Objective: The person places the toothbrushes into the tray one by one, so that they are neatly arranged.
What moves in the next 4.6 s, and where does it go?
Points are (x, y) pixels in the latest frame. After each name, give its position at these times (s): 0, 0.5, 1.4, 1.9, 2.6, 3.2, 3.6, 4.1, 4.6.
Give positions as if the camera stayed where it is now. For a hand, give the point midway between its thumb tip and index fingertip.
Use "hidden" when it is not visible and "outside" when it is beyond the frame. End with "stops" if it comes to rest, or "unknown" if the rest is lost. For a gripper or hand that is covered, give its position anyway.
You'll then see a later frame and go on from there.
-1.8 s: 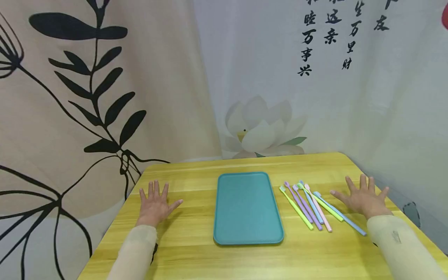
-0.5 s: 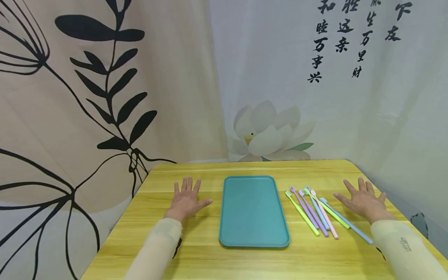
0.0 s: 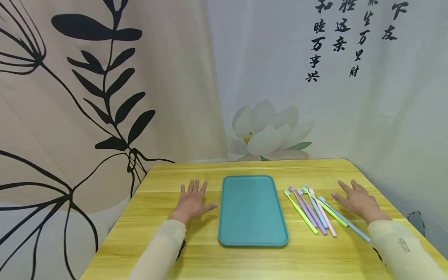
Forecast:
light blue toothbrush: (344, 219) (344, 219) (344, 219) (344, 219) (344, 218) (344, 217) (342, 211) (327, 200) (308, 196)
left hand: (208, 192) (213, 199) unknown
right hand: (332, 187) (331, 193) (332, 202) (331, 204) (331, 209) (332, 207) (331, 202) (317, 191) (300, 189)

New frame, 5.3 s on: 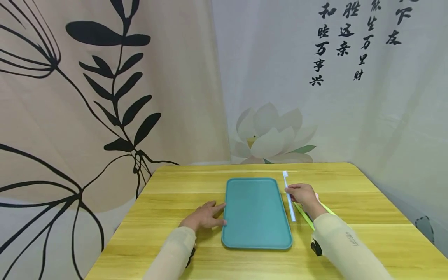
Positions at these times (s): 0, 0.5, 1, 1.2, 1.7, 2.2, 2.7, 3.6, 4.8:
light blue toothbrush: (289, 196) (271, 198) (257, 199) (252, 200) (243, 202) (236, 206) (233, 210) stops
right hand: (282, 189) (266, 192) (252, 192) (247, 193) (238, 196) (231, 201) (229, 205) (229, 204) (247, 190)

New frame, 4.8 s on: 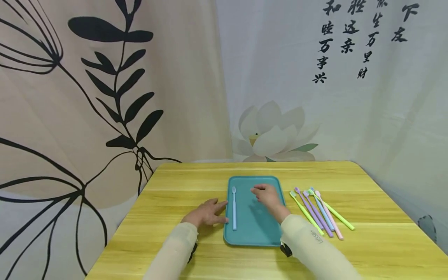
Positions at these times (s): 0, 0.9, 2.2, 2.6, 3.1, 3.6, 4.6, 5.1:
pink toothbrush: (330, 215) (330, 215) (330, 215) (329, 214) (329, 215) (328, 213) (318, 202) (306, 197)
right hand: (248, 188) (289, 186) (323, 205) (323, 208) (323, 209) (322, 208) (310, 194) (299, 193)

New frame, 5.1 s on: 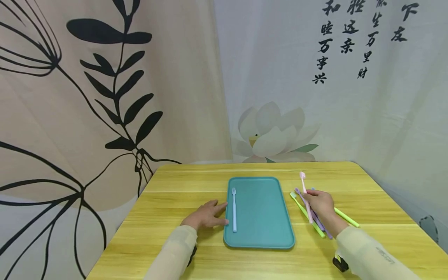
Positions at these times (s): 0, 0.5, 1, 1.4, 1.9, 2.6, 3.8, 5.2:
pink toothbrush: (307, 198) (295, 196) (287, 197) (281, 198) (274, 198) (263, 200) (245, 206) (241, 209)
right hand: (299, 193) (289, 191) (282, 191) (276, 193) (269, 194) (257, 196) (241, 203) (237, 208)

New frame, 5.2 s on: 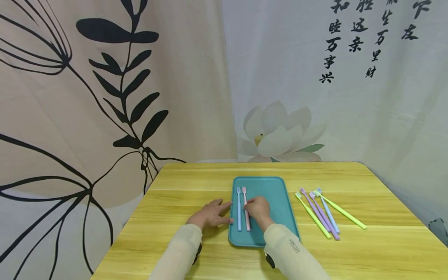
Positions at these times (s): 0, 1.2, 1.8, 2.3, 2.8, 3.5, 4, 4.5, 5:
right hand: (242, 207) (244, 198) (258, 189) (285, 183) (306, 181) (328, 189) (331, 197) (330, 202) (329, 203)

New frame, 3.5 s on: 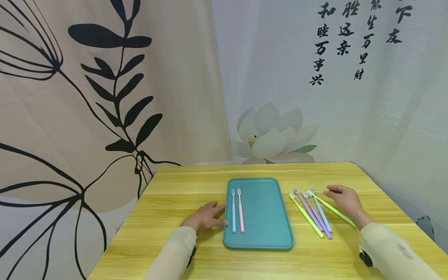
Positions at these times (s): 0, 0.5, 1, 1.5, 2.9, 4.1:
lime green toothbrush: (332, 208) (332, 208) (333, 209) (332, 208) (331, 205) (305, 190)
right hand: (320, 189) (323, 197) (323, 202) (322, 203) (323, 201) (299, 185)

